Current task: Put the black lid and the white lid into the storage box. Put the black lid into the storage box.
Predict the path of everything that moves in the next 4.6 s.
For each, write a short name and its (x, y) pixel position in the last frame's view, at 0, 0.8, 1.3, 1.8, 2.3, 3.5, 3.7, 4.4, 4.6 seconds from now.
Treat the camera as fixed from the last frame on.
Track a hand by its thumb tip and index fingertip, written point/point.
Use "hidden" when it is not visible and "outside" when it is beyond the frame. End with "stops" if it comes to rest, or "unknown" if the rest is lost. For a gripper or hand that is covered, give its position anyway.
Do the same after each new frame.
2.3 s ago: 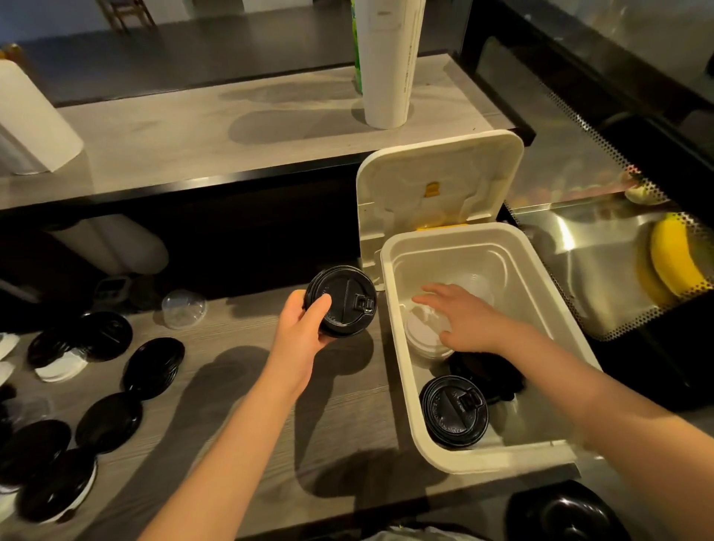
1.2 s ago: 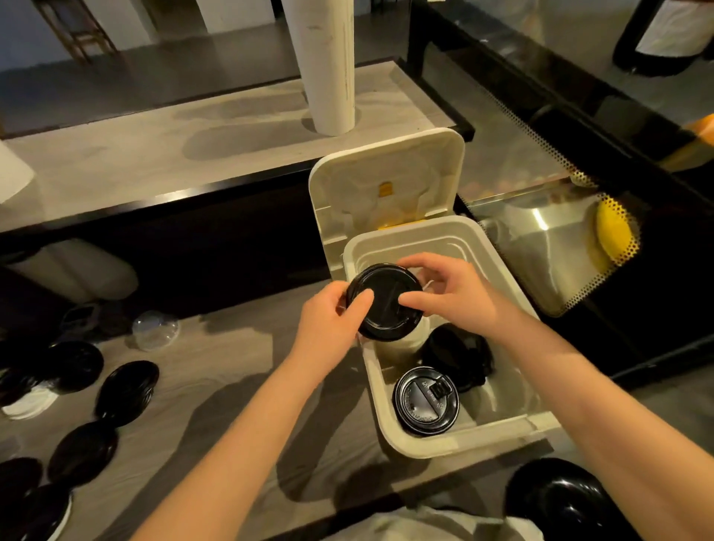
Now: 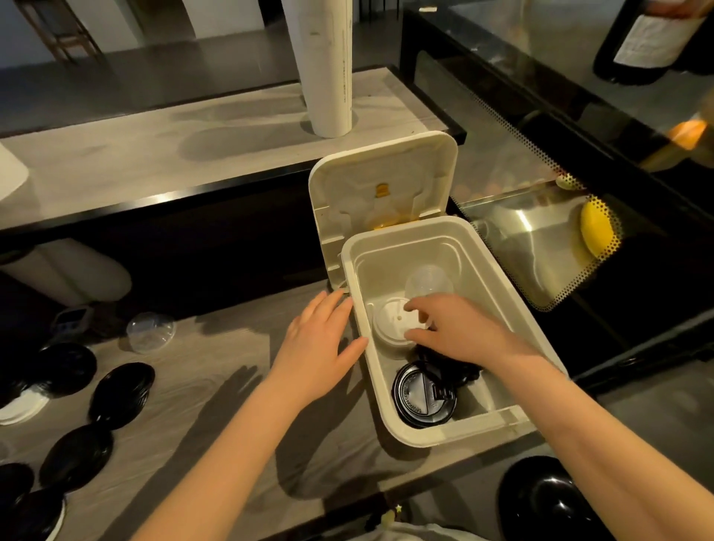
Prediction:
black lid: (122, 394) (122, 394) (109, 395) (49, 379) outside outside outside outside (38, 358)
black lid: hidden hidden hidden (53, 422) (105, 404) outside outside outside (29, 360)
black lid: (76, 456) (76, 456) (76, 456) (76, 456) (76, 456) (76, 456) (69, 456) (78, 355) (153, 327)
left hand: (366, 333)/(352, 288) (92, 449)/(75, 419) (40, 436)/(39, 411) (13, 385)/(32, 378) outside outside outside outside (59, 355)/(40, 328)
right hand: (402, 329)/(399, 300) (163, 412)/(171, 383) (93, 412)/(117, 359) (27, 421)/(35, 343) (107, 439)/(103, 380) (59, 451)/(54, 394) (70, 485)/(61, 426) (75, 388)/(86, 315) (153, 362)/(160, 287)

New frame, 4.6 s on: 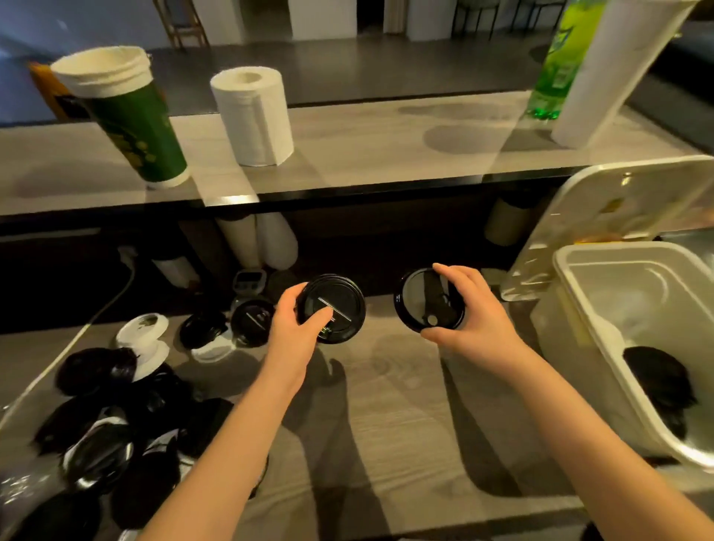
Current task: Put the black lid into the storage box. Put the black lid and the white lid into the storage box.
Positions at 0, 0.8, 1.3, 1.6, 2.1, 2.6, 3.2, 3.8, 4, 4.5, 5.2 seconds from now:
black lid: (331, 308) (670, 288) (693, 294) (698, 307) outside (702, 415) (694, 420) hidden hidden hidden hidden
black lid: (331, 308) (656, 290) (683, 295) (690, 307) outside (697, 415) (694, 420) hidden hidden hidden hidden
black lid: (430, 299) (683, 350) (665, 370) (673, 371) outside outside outside hidden hidden hidden hidden
black lid: (156, 485) (156, 485) (156, 485) (156, 485) (156, 485) (156, 485) (156, 485) (156, 485) (155, 482) (152, 476) (184, 408)
black lid: (239, 459) (239, 459) (239, 459) (239, 459) (239, 459) (239, 459) (239, 459) (239, 459) (239, 459) (232, 449) (219, 376)
left hand: (330, 309)/(317, 281) (612, 289)/(618, 267) (628, 294)/(632, 272) (631, 304)/(629, 284) (679, 322)/(661, 302) (645, 365)/(626, 336) (516, 361)/(491, 325) (264, 451)/(242, 420) (200, 480)/(169, 438) (179, 493)/(139, 438) (218, 430)/(172, 373)
right hand: (419, 331)/(431, 263) (705, 376)/(669, 322) (689, 400)/(658, 346) (683, 401)/(653, 340) (689, 326)/(693, 305) (666, 394)/(652, 369) (568, 335)/(548, 305) (341, 426)/(332, 397) (284, 462)/(283, 431) (215, 482)/(239, 416) (201, 423)/(213, 353)

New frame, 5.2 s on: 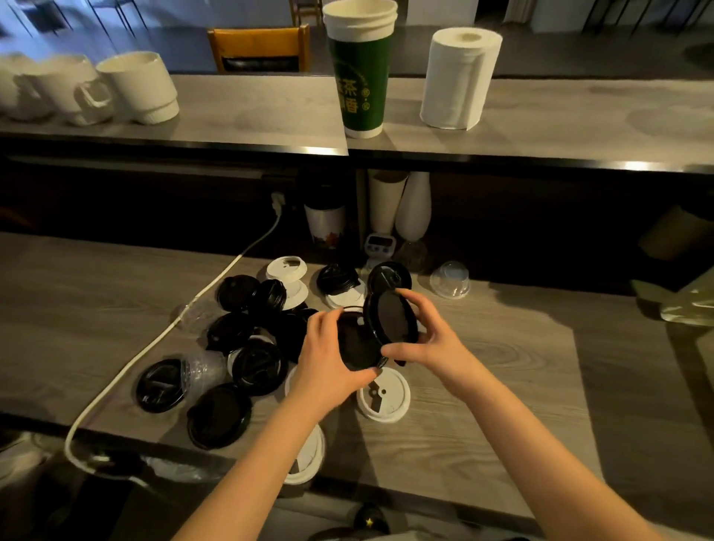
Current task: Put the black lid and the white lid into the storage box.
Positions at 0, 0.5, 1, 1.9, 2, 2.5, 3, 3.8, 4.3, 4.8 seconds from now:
black lid: (356, 339) (359, 336) (363, 337) (296, 335) (296, 334) (309, 328) hidden hidden hidden hidden
black lid: (392, 318) (387, 326) (365, 332) (297, 333) (297, 332) (309, 326) hidden hidden hidden hidden
black lid: hidden hidden hidden (363, 347) (362, 347) (377, 313) (341, 327) (333, 363) (296, 367) (397, 310)
white lid: (384, 394) (384, 394) (384, 394) (384, 394) (384, 394) (384, 394) (384, 394) (384, 394) (381, 389) (476, 323)
left hand: (380, 367)/(342, 307) (370, 339)/(350, 297) (350, 336)/(338, 294) (291, 347)/(277, 323) (293, 346)/(278, 322) (302, 327)/(290, 311) (317, 320)/(327, 319) (325, 364)/(320, 342) (291, 371)/(285, 351) (395, 312)/(384, 291)
right hand: (379, 355)/(390, 296) (385, 363)/(381, 292) (380, 346)/(377, 294) (355, 370)/(372, 319) (358, 367)/(371, 319) (364, 332)/(388, 294) (340, 357)/(344, 300) (351, 362)/(350, 335) (374, 417)/(385, 358) (455, 349)/(489, 290)

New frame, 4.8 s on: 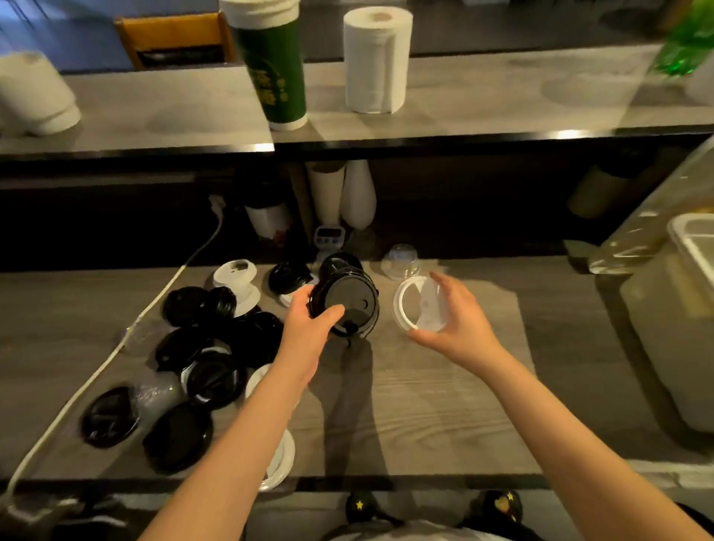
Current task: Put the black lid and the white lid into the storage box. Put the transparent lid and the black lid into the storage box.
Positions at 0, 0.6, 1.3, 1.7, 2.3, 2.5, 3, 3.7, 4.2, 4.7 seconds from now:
black lid: (345, 301) (631, 273) (697, 265) outside outside outside outside outside outside outside
white lid: (421, 303) outside (701, 306) (710, 309) outside stops
left hand: (342, 304)/(330, 284) (617, 273)/(615, 245) (686, 266)/(677, 239) (704, 269)/(695, 244) outside outside outside outside outside (541, 289)/(516, 255)
right hand: (405, 331)/(431, 269) outside outside/(690, 294) outside/(698, 274) outside outside outside outside outside (601, 286)/(593, 255)

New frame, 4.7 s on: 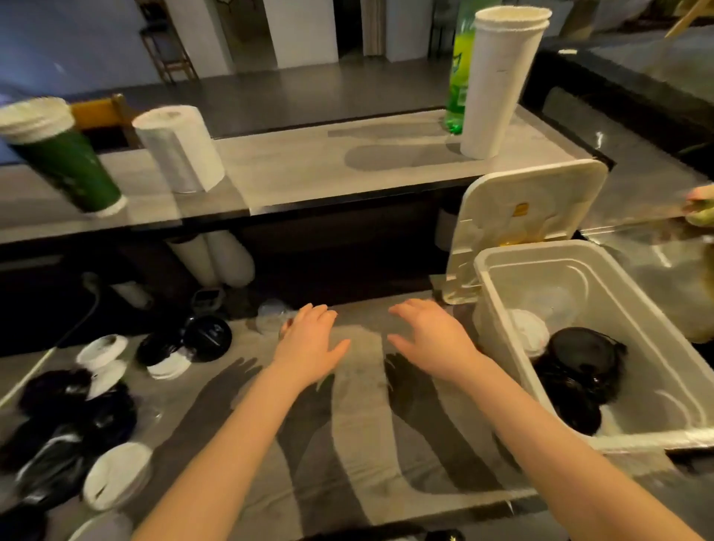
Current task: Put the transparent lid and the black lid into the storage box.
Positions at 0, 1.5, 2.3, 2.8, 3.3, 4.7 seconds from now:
transparent lid: (273, 317) (187, 357) (126, 351) (143, 349) (160, 351) (160, 342)
transparent lid: hidden (164, 315) (184, 331) (165, 310) (143, 349) (148, 337)
transparent lid: hidden (234, 301) (234, 301) (234, 301) (234, 301) (231, 323)
left hand: (349, 337)/(335, 306) (182, 371)/(190, 330) (135, 346)/(112, 353) (147, 325)/(142, 323) (131, 339)/(151, 335) (162, 330)/(154, 328)
right hand: (386, 331)/(386, 300) (180, 351)/(187, 343) (188, 339)/(190, 314) (169, 323)/(175, 297) (174, 374)/(174, 362) (216, 328)/(220, 296)

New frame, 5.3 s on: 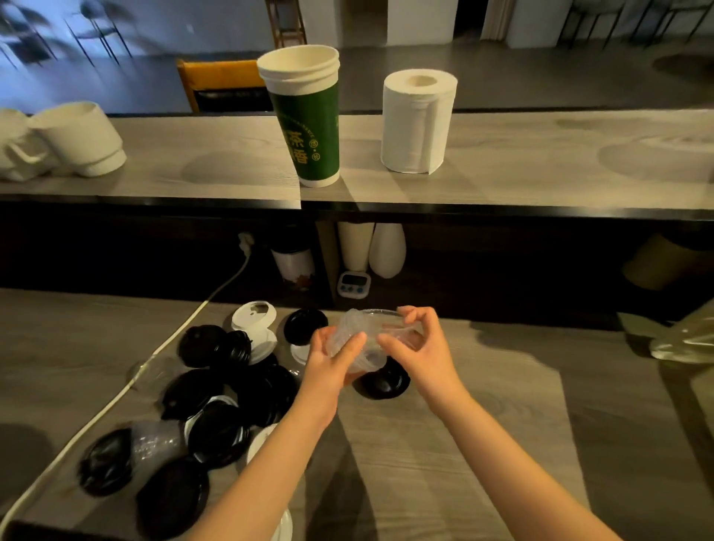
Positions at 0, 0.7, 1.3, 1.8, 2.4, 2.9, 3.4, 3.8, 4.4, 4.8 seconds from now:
transparent lid: (354, 339) (372, 385) (331, 398) (321, 368) (443, 351) outside outside outside outside outside
transparent lid: (354, 339) (372, 389) (331, 400) (320, 368) (446, 353) outside outside outside outside outside
transparent lid: (396, 332) (374, 380) (332, 396) (321, 368) (438, 349) (711, 382) outside outside outside outside
black lid: (383, 377) (383, 377) (381, 374) (380, 369) (519, 360) outside outside outside outside outside
left hand: (374, 334)/(345, 323) (357, 369)/(352, 365) (342, 393)/(315, 396) (328, 360)/(305, 350) (438, 342)/(431, 332) outside/(700, 360) outside outside outside outside
right hand: (377, 338)/(399, 325) (373, 398)/(366, 408) (384, 377)/(383, 371) (385, 378)/(379, 354) (522, 366)/(534, 322) outside outside outside outside outside

